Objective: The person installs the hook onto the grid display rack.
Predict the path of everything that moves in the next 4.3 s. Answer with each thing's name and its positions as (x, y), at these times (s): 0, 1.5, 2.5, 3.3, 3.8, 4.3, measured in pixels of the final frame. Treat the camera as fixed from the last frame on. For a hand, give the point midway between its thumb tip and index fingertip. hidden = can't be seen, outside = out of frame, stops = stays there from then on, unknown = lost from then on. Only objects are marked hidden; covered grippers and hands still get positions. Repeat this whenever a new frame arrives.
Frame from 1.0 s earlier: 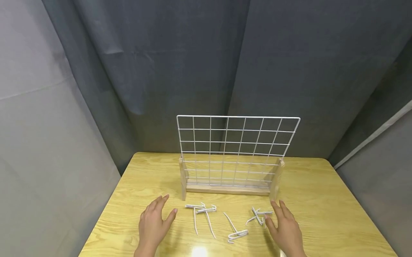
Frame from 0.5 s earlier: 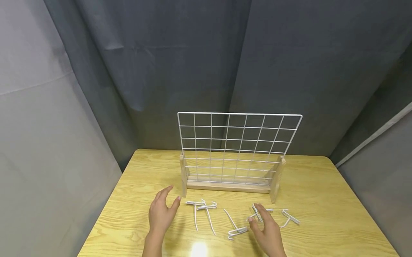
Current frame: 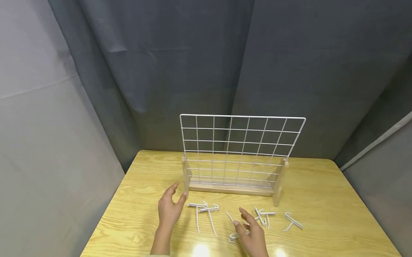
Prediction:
left hand: (189, 187) (189, 171) (192, 161) stops
right hand: (243, 213) (216, 217) (217, 216) (217, 218) stops

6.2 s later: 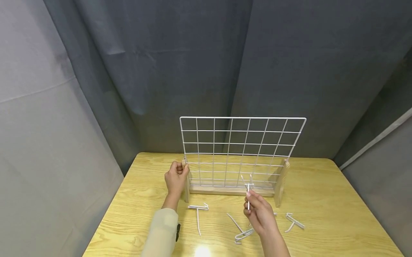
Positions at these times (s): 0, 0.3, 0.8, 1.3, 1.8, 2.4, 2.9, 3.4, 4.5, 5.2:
white metal display hook: (248, 187) (245, 183) (233, 175) (221, 165) (209, 164) stops
right hand: (252, 191) (248, 187) (237, 178) (226, 170) (213, 167) (211, 165) (212, 167) (211, 167) (217, 191) (214, 208)

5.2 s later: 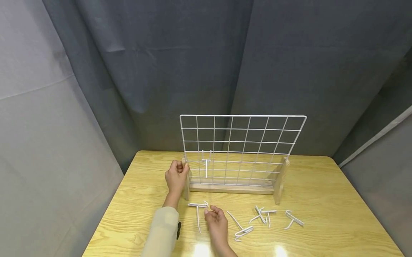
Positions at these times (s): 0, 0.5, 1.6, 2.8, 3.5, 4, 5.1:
white metal display hook: (198, 211) (198, 211) (198, 210) (201, 209) (214, 196) (223, 183) (222, 163)
right hand: (214, 206) (207, 213) (204, 214) (207, 216) (219, 201) (227, 190) (228, 168)

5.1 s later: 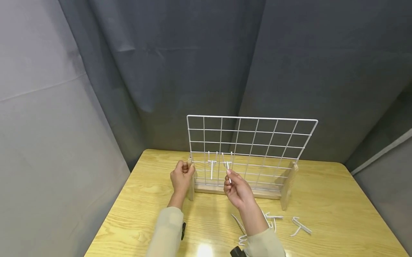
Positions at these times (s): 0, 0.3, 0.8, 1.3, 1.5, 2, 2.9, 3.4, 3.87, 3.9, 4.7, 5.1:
white metal display hook: (244, 232) (244, 232) (244, 232) (244, 232) (244, 232) (244, 232) (244, 232) (244, 232) (244, 232) (244, 232) (242, 226) (238, 225)
right hand: (234, 170) (234, 168) (232, 169) (236, 173) (238, 178) (244, 186) (257, 204) (263, 222) (261, 227) (261, 228) (256, 226) (253, 225)

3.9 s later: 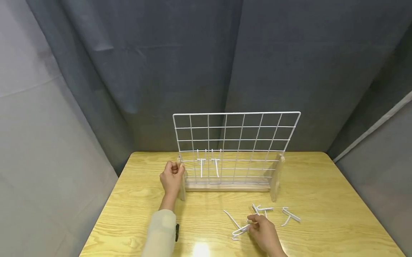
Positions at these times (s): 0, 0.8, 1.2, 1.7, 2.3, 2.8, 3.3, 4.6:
white metal display hook: (239, 227) (234, 222) (231, 220) (227, 221) (212, 219) (206, 219) (207, 219) (209, 220)
right hand: (253, 221) (248, 220) (245, 219) (241, 223) (219, 227) (215, 221) (222, 211) (223, 221)

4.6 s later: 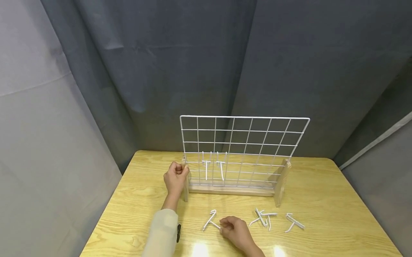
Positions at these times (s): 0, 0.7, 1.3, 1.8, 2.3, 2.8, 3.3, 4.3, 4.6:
white metal display hook: (212, 223) (212, 223) (215, 223) (223, 217) (231, 207) (237, 194) (242, 182) (236, 162) (238, 164)
right hand: (226, 224) (223, 226) (224, 227) (229, 224) (235, 213) (241, 199) (246, 185) (241, 164) (244, 167)

